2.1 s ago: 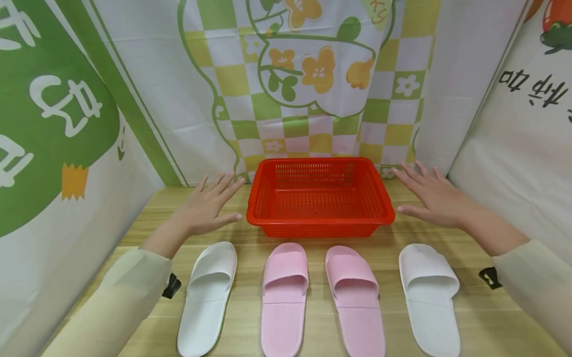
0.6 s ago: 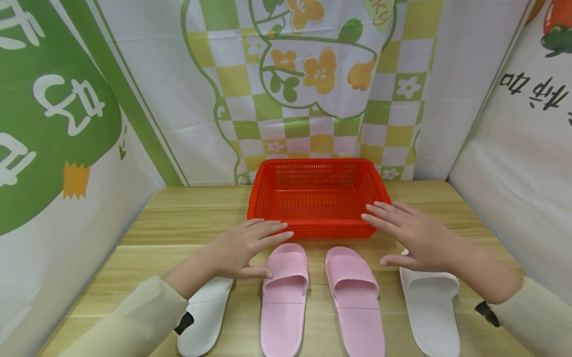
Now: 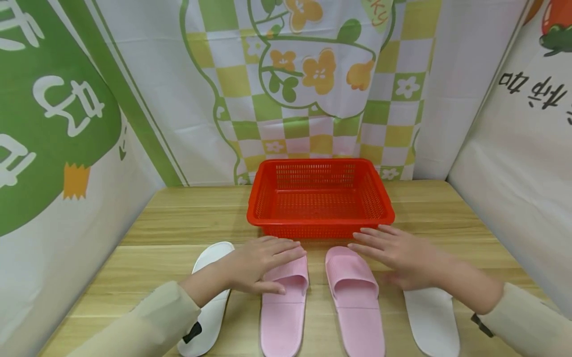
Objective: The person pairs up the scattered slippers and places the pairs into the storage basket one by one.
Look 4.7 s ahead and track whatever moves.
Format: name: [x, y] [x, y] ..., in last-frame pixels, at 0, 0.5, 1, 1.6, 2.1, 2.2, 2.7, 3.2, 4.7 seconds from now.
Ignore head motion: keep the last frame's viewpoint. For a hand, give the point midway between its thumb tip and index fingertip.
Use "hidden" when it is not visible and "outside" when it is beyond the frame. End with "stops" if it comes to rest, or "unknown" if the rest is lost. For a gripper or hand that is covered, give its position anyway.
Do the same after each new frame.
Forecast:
right hand: [358, 258] [355, 265] [348, 269] [344, 276] [340, 277] [340, 277] [341, 271] [346, 273] [360, 270]

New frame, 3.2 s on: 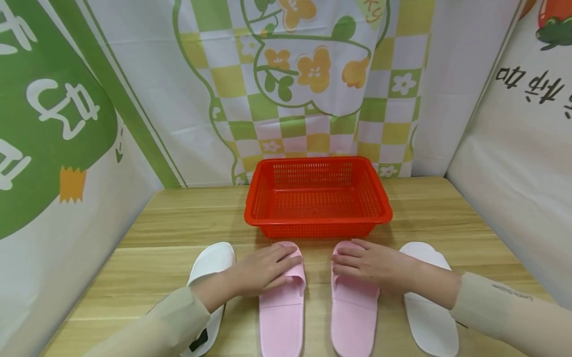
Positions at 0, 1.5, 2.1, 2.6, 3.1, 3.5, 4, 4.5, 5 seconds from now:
pink slipper: [282, 299] [279, 297] [280, 290] [285, 280] [282, 270] [281, 265] [281, 256] [282, 251] [282, 248]
pink slipper: [355, 298] [362, 295] [360, 288] [357, 279] [355, 275] [353, 265] [348, 255] [343, 246] [341, 238]
left hand: [290, 267] [283, 267] [282, 258] [283, 245] [279, 236] [275, 230] [271, 221] [271, 215] [271, 210]
right hand: [344, 271] [358, 269] [359, 263] [357, 258] [356, 256] [359, 250] [357, 240] [352, 234] [350, 227]

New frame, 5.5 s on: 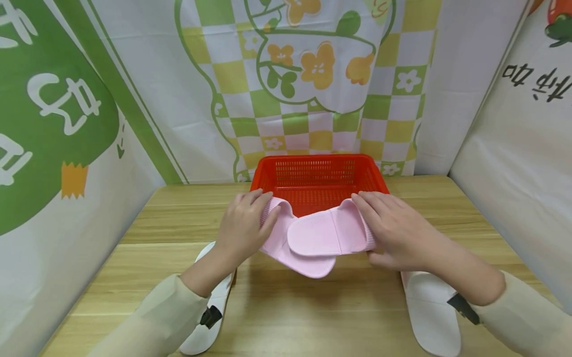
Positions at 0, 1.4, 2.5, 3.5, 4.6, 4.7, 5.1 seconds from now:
pink slipper: [283, 240] [282, 228] stops
pink slipper: [341, 230] [327, 221] [325, 221] [321, 221] [316, 222] stops
right hand: [351, 221] [334, 217] [325, 222] [321, 222] [314, 222] [314, 221] [313, 217]

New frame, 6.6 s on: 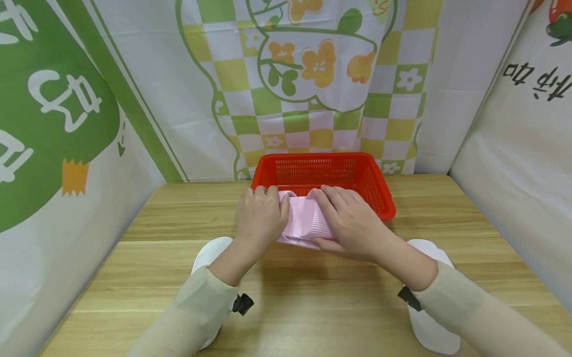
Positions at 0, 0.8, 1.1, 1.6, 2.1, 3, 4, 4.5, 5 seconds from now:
pink slipper: [288, 222] [292, 218] [293, 216] [293, 216] [294, 216] [299, 212] [311, 204] [327, 192] [332, 189]
pink slipper: [309, 216] [308, 213] [307, 212] [306, 212] [306, 212] [311, 208] [326, 200] [342, 188] [346, 185]
left hand: [272, 199] [276, 197] [279, 190] [280, 190] [281, 191] [286, 191] [274, 190] [261, 195] [255, 203]
right hand: [304, 215] [300, 212] [300, 213] [296, 212] [295, 213] [302, 210] [319, 200] [334, 190] [338, 185]

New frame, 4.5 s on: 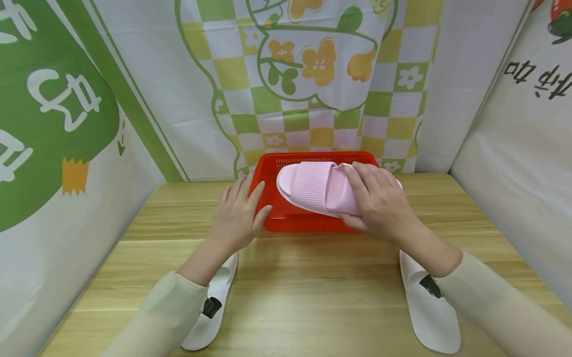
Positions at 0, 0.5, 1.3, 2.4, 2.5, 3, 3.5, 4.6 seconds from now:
pink slipper: [327, 191] [332, 188] [331, 178] [326, 172] [324, 173] [322, 177] [321, 180] [315, 185]
pink slipper: [342, 187] [346, 184] [344, 174] [336, 168] [335, 168] [332, 172] [330, 176] [325, 181]
left hand: [261, 194] [255, 203] stops
right hand: [334, 189] [338, 184] [335, 175] [325, 169] [324, 170] [319, 174] [317, 176] [311, 180]

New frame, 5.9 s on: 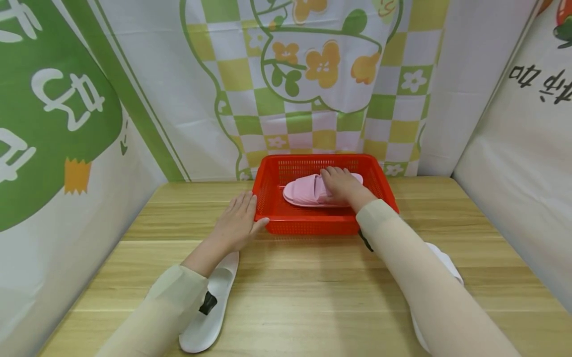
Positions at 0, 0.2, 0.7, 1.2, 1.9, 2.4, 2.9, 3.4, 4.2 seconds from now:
right hand: [311, 186] [313, 186] [317, 184] [318, 186] [319, 185] [316, 184] [317, 182] [322, 181] [351, 189]

